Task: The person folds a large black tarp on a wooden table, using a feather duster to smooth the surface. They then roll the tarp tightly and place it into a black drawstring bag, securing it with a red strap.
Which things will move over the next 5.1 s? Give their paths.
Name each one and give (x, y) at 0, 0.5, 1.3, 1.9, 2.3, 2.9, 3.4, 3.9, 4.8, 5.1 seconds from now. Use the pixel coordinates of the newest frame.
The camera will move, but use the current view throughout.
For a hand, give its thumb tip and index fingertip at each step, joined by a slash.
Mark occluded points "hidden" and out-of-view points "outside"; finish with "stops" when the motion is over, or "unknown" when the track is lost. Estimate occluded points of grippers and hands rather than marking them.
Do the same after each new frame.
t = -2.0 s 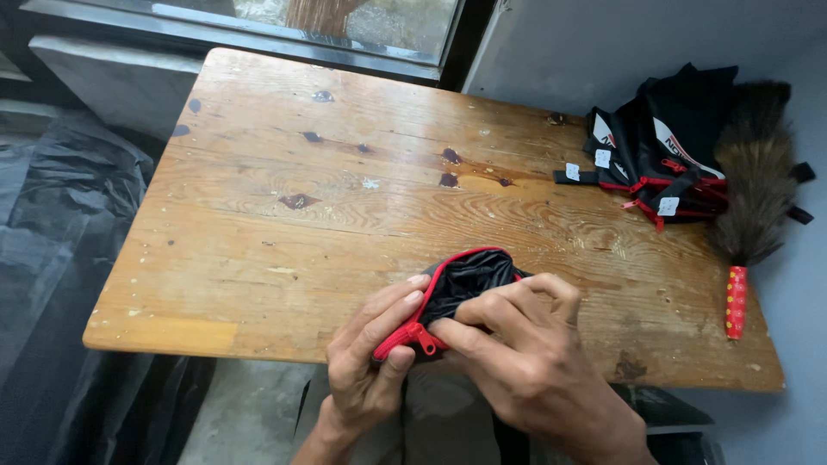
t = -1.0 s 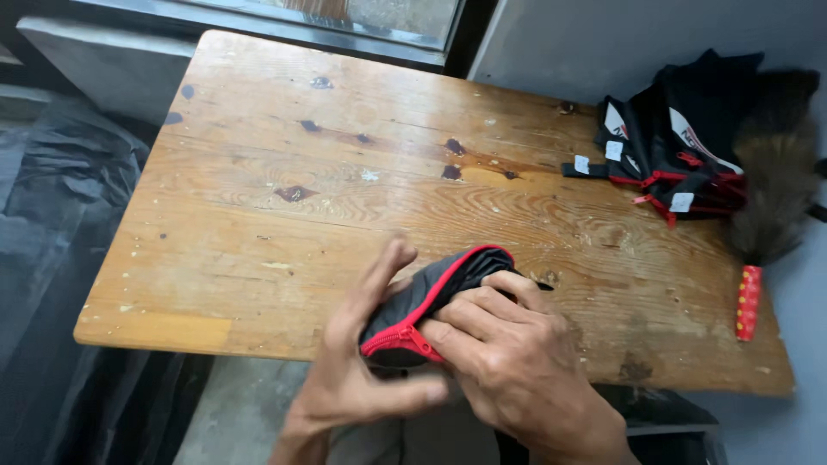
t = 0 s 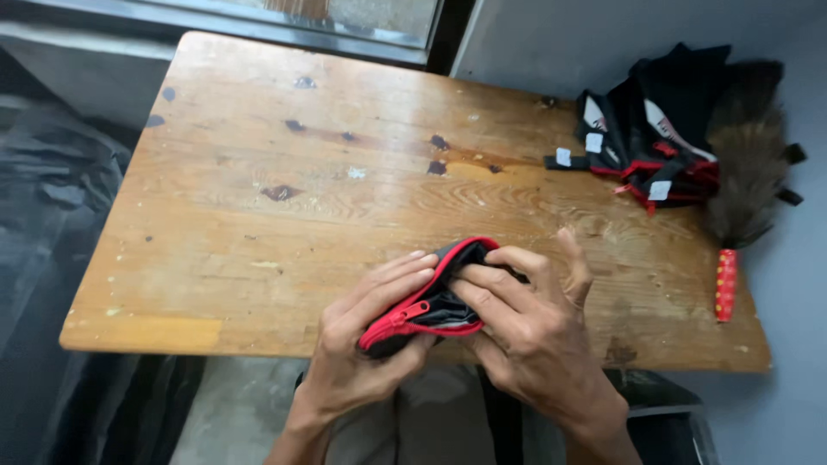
black pouch with red zipper: (429, 300) (427, 298) (436, 301) (458, 305) (449, 304) (447, 313) (448, 312) (451, 312) (445, 313) (444, 322)
left hand: (432, 326)/(431, 273) (435, 333)/(423, 271) (433, 334)/(436, 286) (433, 375)/(443, 303) (438, 360)/(445, 303) (446, 369)/(454, 313) (473, 368)/(472, 316) (499, 396)/(497, 325) (441, 370)/(439, 283) (412, 354)/(426, 299)
right hand: (465, 319)/(448, 282) (450, 329)/(440, 316) (428, 336)/(431, 318) (422, 367)/(440, 344) (443, 360)/(444, 348) (457, 367)/(468, 366) (508, 331)/(519, 335) (509, 319)/(515, 274) (465, 345)/(479, 303) (455, 353)/(474, 301)

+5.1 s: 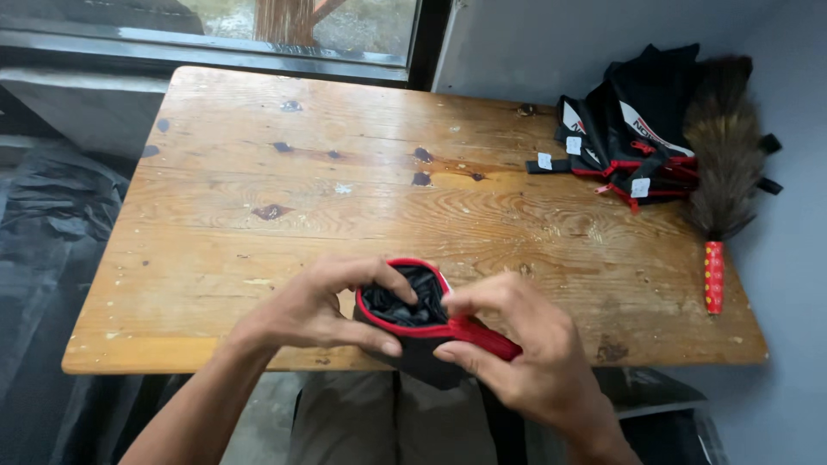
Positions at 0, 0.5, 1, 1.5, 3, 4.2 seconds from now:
black pouch with red zipper: (424, 325) (400, 317) (395, 313) (389, 328) (375, 321) (375, 336)
left hand: (394, 358)/(407, 305) (393, 342)/(405, 283) (388, 332)/(390, 307) (390, 310)/(401, 267) (424, 288)/(414, 275) (422, 317)/(447, 269)
right hand: (435, 355)/(450, 304) (412, 353)/(424, 291) (405, 353)/(409, 306) (400, 358)/(414, 312) (442, 346)/(454, 314) (455, 262)/(454, 258)

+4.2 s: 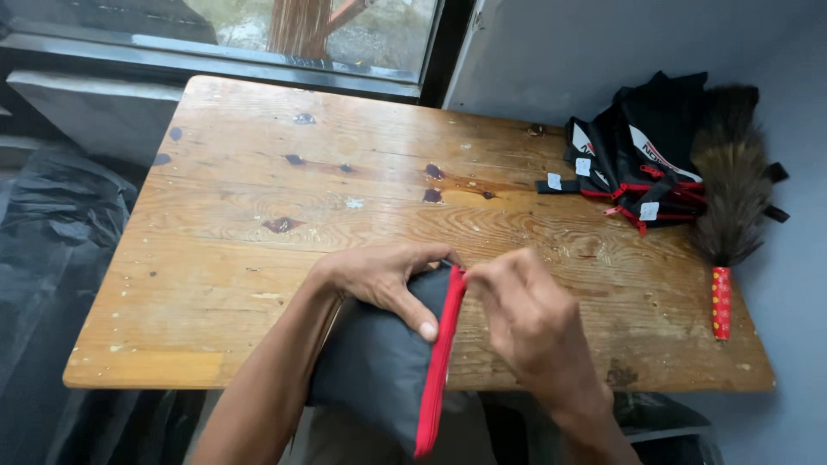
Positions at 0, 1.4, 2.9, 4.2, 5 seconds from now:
black pouch with red zipper: (388, 355) (398, 340) (405, 289) (404, 303) (402, 293)
feather duster with red handle: (730, 191) (730, 191) (730, 191) (732, 230) (385, 361)
left hand: (437, 337)/(460, 288) (411, 319)/(396, 262) (426, 285)/(433, 215) (428, 383)/(420, 337) (407, 396)/(411, 400)
right hand: (471, 283)/(470, 279) (402, 291)/(411, 245) (372, 268)/(409, 206) (744, 287)/(744, 291) (511, 337)/(528, 346)

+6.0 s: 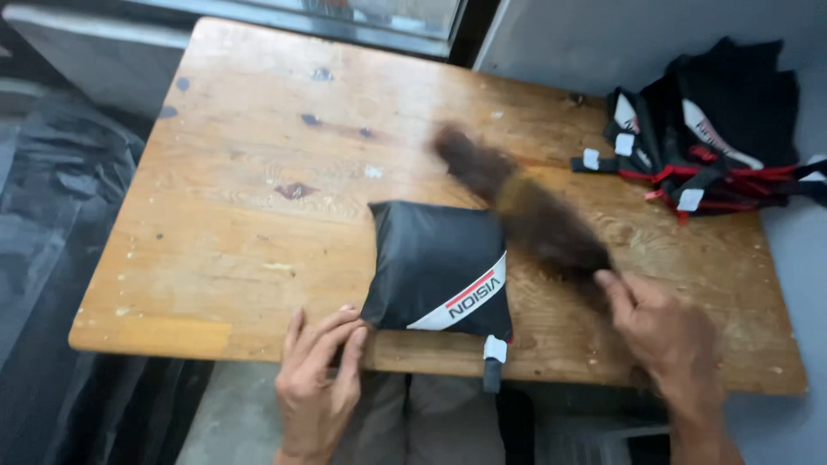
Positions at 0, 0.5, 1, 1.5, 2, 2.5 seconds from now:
black pouch with red zipper: (437, 271) (442, 244) (437, 297) (457, 255) (469, 240) (470, 238)
feather duster with red handle: (536, 217) (468, 110) (439, 206) (430, 261) (514, 149) (515, 151)
left hand: (359, 330)/(361, 326) (415, 260)/(373, 152) (358, 306)/(339, 272) (368, 299)/(363, 308) (408, 297)/(376, 240) (419, 317)/(380, 266)
right hand: (603, 284)/(621, 302) (500, 243)/(510, 223) (545, 320)/(548, 343) (545, 300)/(569, 326) (571, 220)/(583, 220) (475, 301)/(542, 253)

